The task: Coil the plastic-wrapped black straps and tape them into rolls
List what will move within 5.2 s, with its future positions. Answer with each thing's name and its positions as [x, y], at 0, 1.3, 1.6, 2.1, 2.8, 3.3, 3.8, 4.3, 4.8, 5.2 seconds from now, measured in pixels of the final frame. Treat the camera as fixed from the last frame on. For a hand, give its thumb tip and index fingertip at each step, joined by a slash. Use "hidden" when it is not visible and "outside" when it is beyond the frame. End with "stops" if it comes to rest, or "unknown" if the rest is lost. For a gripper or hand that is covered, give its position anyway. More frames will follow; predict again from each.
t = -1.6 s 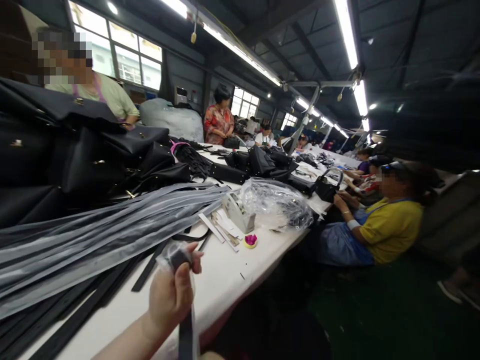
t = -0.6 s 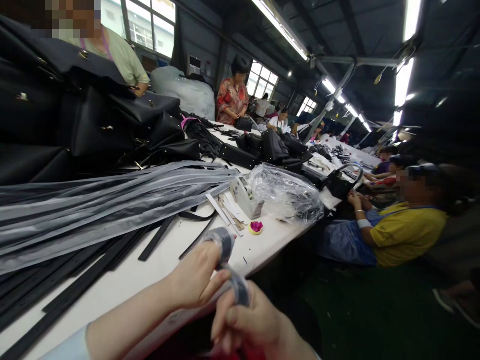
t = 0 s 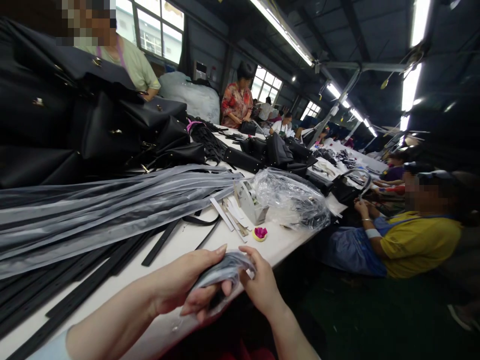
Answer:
plastic-wrapped black strap: [225, 270] [156, 207] [225, 252] [209, 235] [242, 257] [223, 272] [218, 275] [221, 257] [214, 259] [215, 259]
left hand: [228, 246]/[231, 294] [168, 213]/[179, 211] [228, 264]/[211, 281] [206, 219]/[222, 227] [238, 257]/[222, 280] [224, 237]/[223, 274] [230, 248]/[237, 250] [224, 247]/[228, 248] [219, 242]/[223, 244] [218, 241]/[222, 242]
right hand: [238, 268]/[240, 249] outside [259, 251]/[252, 270] [220, 290]/[218, 303] [293, 235]/[272, 240] [235, 266]/[228, 262] [228, 254]/[223, 253] [227, 226]/[228, 224] stops

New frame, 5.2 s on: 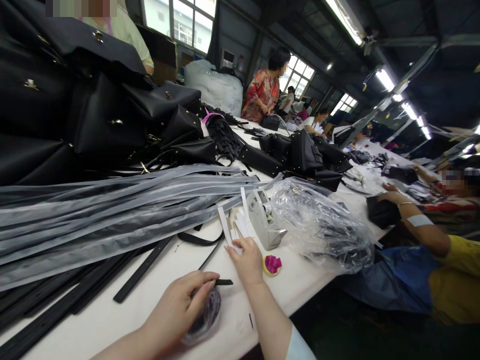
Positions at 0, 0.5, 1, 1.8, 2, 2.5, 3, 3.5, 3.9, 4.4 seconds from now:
plastic-wrapped black strap: [204, 313] [181, 310] [150, 344] [153, 319] [150, 322] [150, 315] [162, 306] [148, 335] outside outside
white and brown cardboard strip: [225, 227] [215, 258] [213, 269] outside outside outside [150, 320] [153, 324] [155, 333] [165, 337]
left hand: [212, 284]/[220, 281] [185, 288]/[196, 275] [159, 315]/[174, 296] [151, 289]/[166, 278] [148, 288]/[164, 276] [146, 308]/[162, 284] [145, 305]/[162, 286] [156, 297]/[166, 285] [155, 340]/[172, 327] outside/[165, 352]
right hand: [230, 247]/[231, 243] [233, 274]/[230, 279] [224, 282]/[223, 280] outside outside/[186, 353] outside [139, 324]/[153, 312] outside/[156, 328] [167, 336]/[161, 341] [154, 359]/[172, 345]

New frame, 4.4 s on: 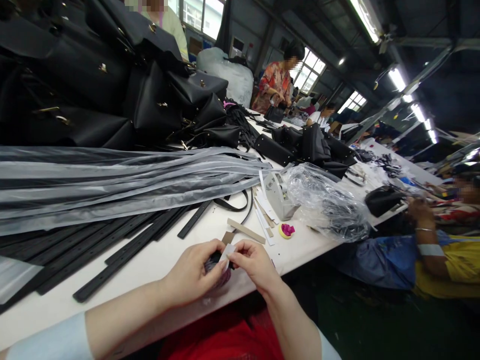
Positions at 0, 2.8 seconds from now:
plastic-wrapped black strap: [217, 268] [215, 253]
left hand: [227, 261]/[227, 258] [224, 250]/[223, 242]
right hand: [226, 255]/[231, 256] [298, 208]/[297, 214]

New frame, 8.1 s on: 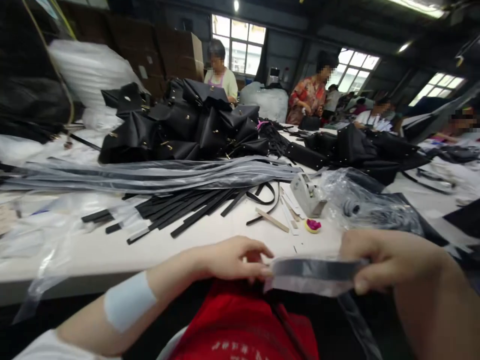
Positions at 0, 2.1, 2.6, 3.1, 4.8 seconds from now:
plastic-wrapped black strap: [315, 273] [252, 231] [254, 233] [256, 235] [272, 259]
left hand: [276, 280]/[276, 261] [253, 214]/[258, 229] [364, 247]/[355, 241] [259, 231]/[260, 243] [284, 276]/[269, 285]

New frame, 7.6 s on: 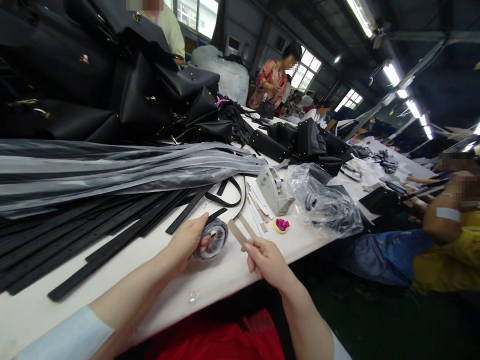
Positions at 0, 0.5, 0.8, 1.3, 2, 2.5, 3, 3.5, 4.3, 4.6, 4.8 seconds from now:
plastic-wrapped black strap: [211, 239] [225, 232] [218, 226] [219, 245] [224, 258] [228, 263] [223, 260] [223, 265] [220, 257] [224, 242] [225, 239]
white and brown cardboard strip: [239, 236] [217, 231] [220, 244] [224, 248] [229, 245] [231, 255] [228, 259] [228, 253] [223, 247] [226, 242] [229, 241]
left hand: [213, 213]/[207, 238] [221, 229]/[218, 242] [218, 215]/[213, 229] [221, 222]/[212, 243] [236, 245]/[233, 259] [237, 263]/[235, 272] [234, 263]/[234, 267] [236, 243]/[229, 253] [232, 236]/[226, 248] [231, 231]/[226, 235] [231, 232]/[226, 234]
right hand: [245, 245]/[244, 252] [220, 238]/[219, 242] [219, 229]/[217, 236] [228, 248]/[227, 240] [230, 244]/[233, 246] [229, 255]/[234, 246] [235, 252]/[231, 254] [255, 251]/[246, 238] [293, 202]/[289, 208] [292, 208]/[289, 215] [253, 229]/[246, 237]

